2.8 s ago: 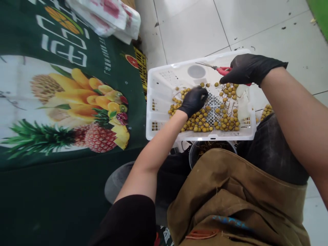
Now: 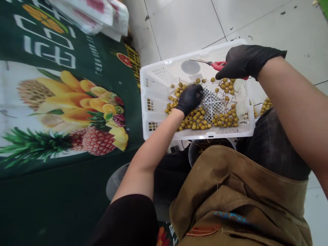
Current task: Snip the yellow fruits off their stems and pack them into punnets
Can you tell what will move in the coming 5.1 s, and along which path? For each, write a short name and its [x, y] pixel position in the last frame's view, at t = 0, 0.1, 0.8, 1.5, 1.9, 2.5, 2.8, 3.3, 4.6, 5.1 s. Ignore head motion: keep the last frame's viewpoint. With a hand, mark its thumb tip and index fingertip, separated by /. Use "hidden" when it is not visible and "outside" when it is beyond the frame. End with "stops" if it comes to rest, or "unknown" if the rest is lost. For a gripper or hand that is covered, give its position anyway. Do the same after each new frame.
red-handled scissors: [214, 65] [214, 65] hidden hidden [202, 77] [201, 82] [202, 82] [205, 86] [195, 110] [202, 104]
handful of yellow fruits: hidden hidden hidden hidden hidden [189, 114] [191, 113] hidden [176, 110] [170, 99]
left hand: [203, 98]/[202, 94] [209, 103]/[209, 101] [177, 84]/[177, 84] [179, 84]/[181, 87] [188, 133]/[189, 131] [197, 119]/[191, 106] [195, 114]/[195, 108] unknown

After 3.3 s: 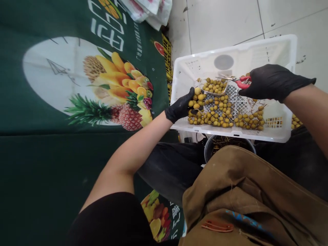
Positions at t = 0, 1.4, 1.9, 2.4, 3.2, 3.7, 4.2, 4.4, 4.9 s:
red-handled scissors: [239, 81] [225, 104] [233, 99] [237, 96] [236, 93] [235, 94] [246, 92] [252, 89] [243, 92]
handful of yellow fruits: hidden [204, 101] [200, 90] [203, 85] [201, 84] [200, 87] [204, 96] [204, 100] [206, 97]
right hand: [240, 87]/[251, 87] [237, 105]/[238, 105] [234, 105]/[247, 104] [235, 102]/[246, 101] [236, 99]/[247, 100] [234, 100]/[246, 100] [245, 96]/[262, 102] [248, 93]/[266, 99] [243, 98]/[259, 102]

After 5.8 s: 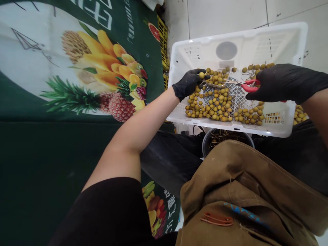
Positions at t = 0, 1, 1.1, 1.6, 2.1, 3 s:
red-handled scissors: [244, 85] [245, 86] [245, 87] [243, 92] [237, 102] [231, 72]
left hand: [207, 77]/[207, 73] [209, 71]/[203, 77] [209, 79]/[204, 78] [209, 101]/[211, 91] [208, 101]/[208, 95] [220, 57]/[223, 64]
right hand: [243, 90]/[261, 98] [243, 92]/[259, 98] [243, 94]/[259, 97] [240, 104]/[255, 100] [233, 111]/[250, 109] [237, 77]/[241, 74]

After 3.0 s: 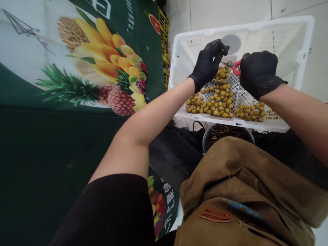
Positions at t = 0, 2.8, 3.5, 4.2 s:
red-handled scissors: [234, 66] [251, 84] [234, 67] [244, 70]
left hand: [223, 50]/[227, 58] [205, 87]/[208, 87] [222, 54]/[222, 52] [218, 117]/[223, 100]
right hand: [240, 72]/[244, 69] [247, 92]/[258, 87] [239, 70]/[242, 69] [247, 79]/[256, 76]

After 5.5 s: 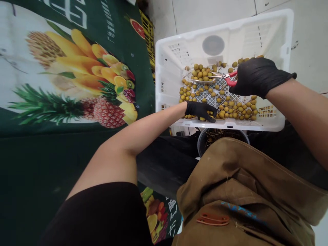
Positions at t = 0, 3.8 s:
red-handled scissors: [228, 77] [236, 72]
left hand: [214, 123]/[214, 119] [214, 100]/[212, 96]
right hand: [230, 87]/[240, 80] [236, 80]/[255, 80]

